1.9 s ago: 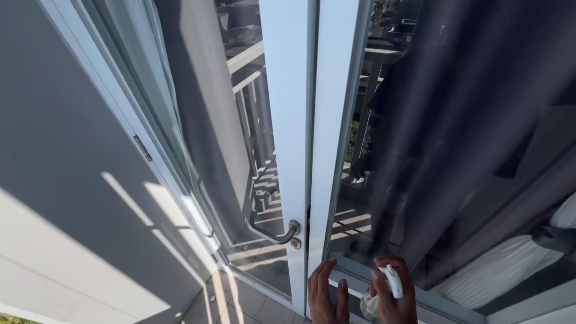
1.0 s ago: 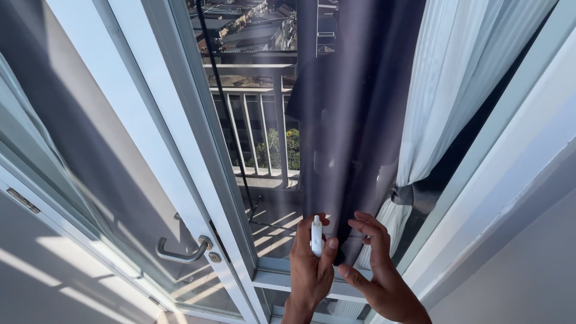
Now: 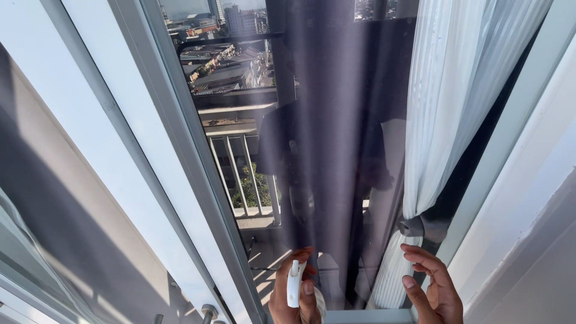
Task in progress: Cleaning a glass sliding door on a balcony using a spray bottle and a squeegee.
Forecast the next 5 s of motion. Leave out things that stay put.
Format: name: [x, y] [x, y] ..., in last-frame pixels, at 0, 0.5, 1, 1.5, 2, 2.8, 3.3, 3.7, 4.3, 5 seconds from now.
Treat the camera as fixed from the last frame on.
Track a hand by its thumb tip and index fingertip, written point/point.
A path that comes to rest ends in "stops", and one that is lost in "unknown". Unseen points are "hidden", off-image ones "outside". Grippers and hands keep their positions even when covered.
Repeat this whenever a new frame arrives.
clear spray bottle with white trigger: [306, 297] [343, 294] [358, 295] [366, 294] [364, 277] [393, 283] [406, 288] [403, 273] [400, 282] [368, 290]
left hand: [306, 274]/[306, 259] [341, 269]/[335, 251] [349, 268]/[352, 271] [356, 271]/[352, 259] [355, 249]/[349, 232] [349, 233]/[384, 231] [361, 229]/[400, 228] [382, 229]/[396, 228] [375, 231]/[392, 251] [357, 254]/[364, 268]
right hand: [407, 276]/[411, 257] [429, 272]/[434, 246] [446, 273]/[447, 249] [446, 275]/[448, 252] [448, 270]/[451, 244] [455, 248]/[459, 219] [468, 253]/[472, 226] [463, 252]/[469, 224] [471, 256]/[473, 231] [455, 260]/[456, 235]

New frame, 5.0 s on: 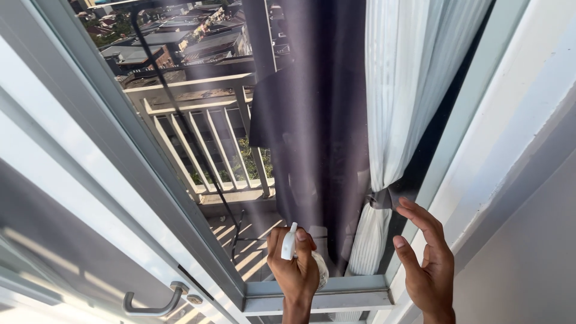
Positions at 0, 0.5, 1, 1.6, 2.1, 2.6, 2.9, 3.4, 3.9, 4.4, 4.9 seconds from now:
clear spray bottle with white trigger: [311, 264] [284, 265] [269, 269] [255, 279] [240, 286] [235, 287] [228, 292] [213, 283] [203, 278] [203, 267] [232, 278]
left hand: [301, 229]/[311, 243] [285, 234]/[287, 227] [262, 241]/[267, 251] [246, 250]/[259, 263] [223, 253]/[231, 245] [223, 262]/[236, 273] [216, 266]/[232, 276] [199, 251]/[206, 240] [198, 237]/[204, 242] [194, 238]/[205, 251] [215, 218]/[233, 230]
right hand: [396, 236]/[401, 210] [377, 241]/[378, 221] [355, 248]/[356, 222] [325, 254]/[328, 224] [306, 269]/[307, 240] [304, 267]/[304, 237] [295, 270]/[296, 242] [288, 266]/[291, 241] [284, 265]/[286, 245] [286, 261]/[288, 245] [312, 262]/[312, 248]

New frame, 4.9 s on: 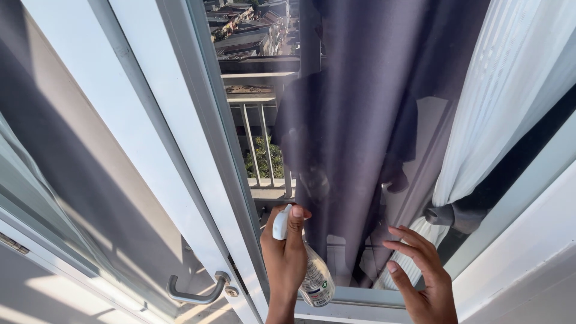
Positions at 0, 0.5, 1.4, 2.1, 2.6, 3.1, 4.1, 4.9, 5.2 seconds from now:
clear spray bottle with white trigger: [311, 268] [348, 300] outside outside outside outside [343, 277] [249, 278] [253, 262]
left hand: [297, 206]/[307, 220] [287, 230]/[313, 238] outside [280, 273]/[305, 278] [283, 308]/[302, 308] [290, 309]/[307, 300] [356, 281]/[338, 261] [304, 265]/[284, 237] [301, 262]/[293, 247]
right hand: [388, 261]/[385, 247] [403, 269]/[399, 249] outside/[334, 311] [345, 297]/[338, 277] [349, 300]/[342, 283] outside/[347, 284] [340, 311]/[342, 251] [392, 273]/[383, 258] [395, 274]/[386, 262]

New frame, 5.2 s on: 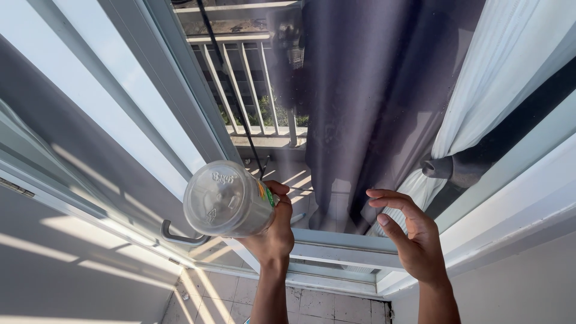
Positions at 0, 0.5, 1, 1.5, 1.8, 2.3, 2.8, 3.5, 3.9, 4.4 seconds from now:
clear spray bottle with white trigger: [232, 201] [220, 203] [234, 205] [235, 207] [246, 209] [220, 210] [200, 215] [249, 198] [283, 188] [298, 188]
left hand: [283, 202]/[274, 187] [285, 190]/[270, 175] [297, 211]/[286, 203] [298, 219]/[289, 198] [307, 209]/[301, 200] [279, 214]/[280, 212] [269, 192]/[263, 192] [323, 182]/[316, 181] [354, 191]/[347, 189] [368, 187]/[365, 188]
right hand: [379, 217]/[372, 205] [374, 223]/[366, 212] [301, 228]/[289, 232] [311, 225]/[300, 229] [312, 231]/[298, 233] [372, 226]/[357, 212] [399, 220]/[385, 206] [453, 219]/[465, 191] [482, 223]/[506, 190] [483, 224]/[512, 189]

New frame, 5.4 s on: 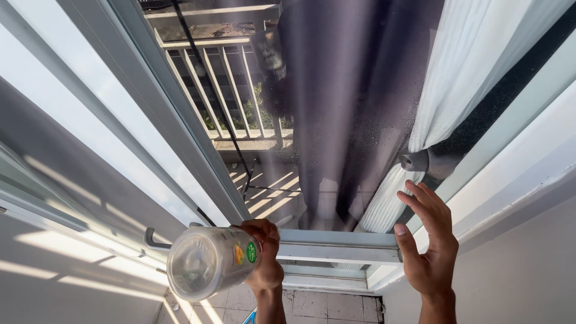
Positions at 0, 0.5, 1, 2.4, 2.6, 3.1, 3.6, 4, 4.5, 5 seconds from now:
clear spray bottle with white trigger: [216, 259] [189, 271] [188, 278] [301, 242] [317, 231] [297, 217] [200, 291] [130, 308] [180, 248] [260, 240]
left hand: [272, 234]/[260, 233] [240, 233]/[234, 232] [234, 233]/[223, 234] [352, 218]/[339, 214] [367, 227]/[355, 219] [343, 216]/[343, 220] [260, 244]/[251, 250] [203, 237]/[192, 240] [254, 198]/[232, 200] [336, 193]/[318, 183]
right hand: [395, 223]/[401, 197] [354, 225]/[358, 197] [335, 224]/[335, 200] [434, 231]/[434, 214] [449, 237]/[449, 220] [436, 236]/[435, 220] [371, 222]/[367, 207] [339, 206]/[336, 191] [373, 194]/[370, 179] [452, 204]/[452, 188]

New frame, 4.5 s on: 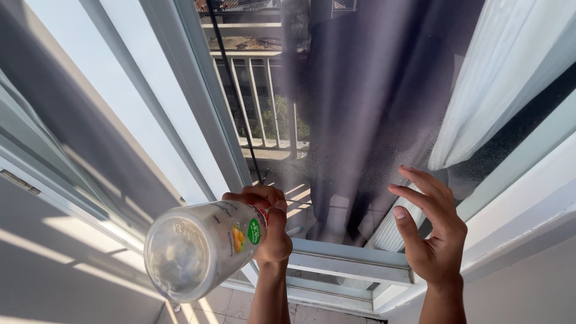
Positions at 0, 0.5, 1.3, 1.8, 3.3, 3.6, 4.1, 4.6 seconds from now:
clear spray bottle with white trigger: [207, 245] [286, 242] [357, 228] [349, 258] [221, 292] [197, 299] [201, 294] [231, 299]
left hand: [278, 203]/[258, 203] [360, 203]/[345, 192] [408, 235]/[400, 220] [398, 258]/[389, 244] [264, 274]/[256, 270] [242, 278]/[236, 269] [246, 281]/[241, 278] [264, 279]/[260, 272]
right hand: [396, 207]/[393, 191] [476, 222]/[476, 206] [536, 259]/[530, 246] [501, 272]/[497, 260] [377, 239]/[373, 230] [358, 236]/[353, 229] [343, 239]/[339, 231] [343, 252]/[340, 243]

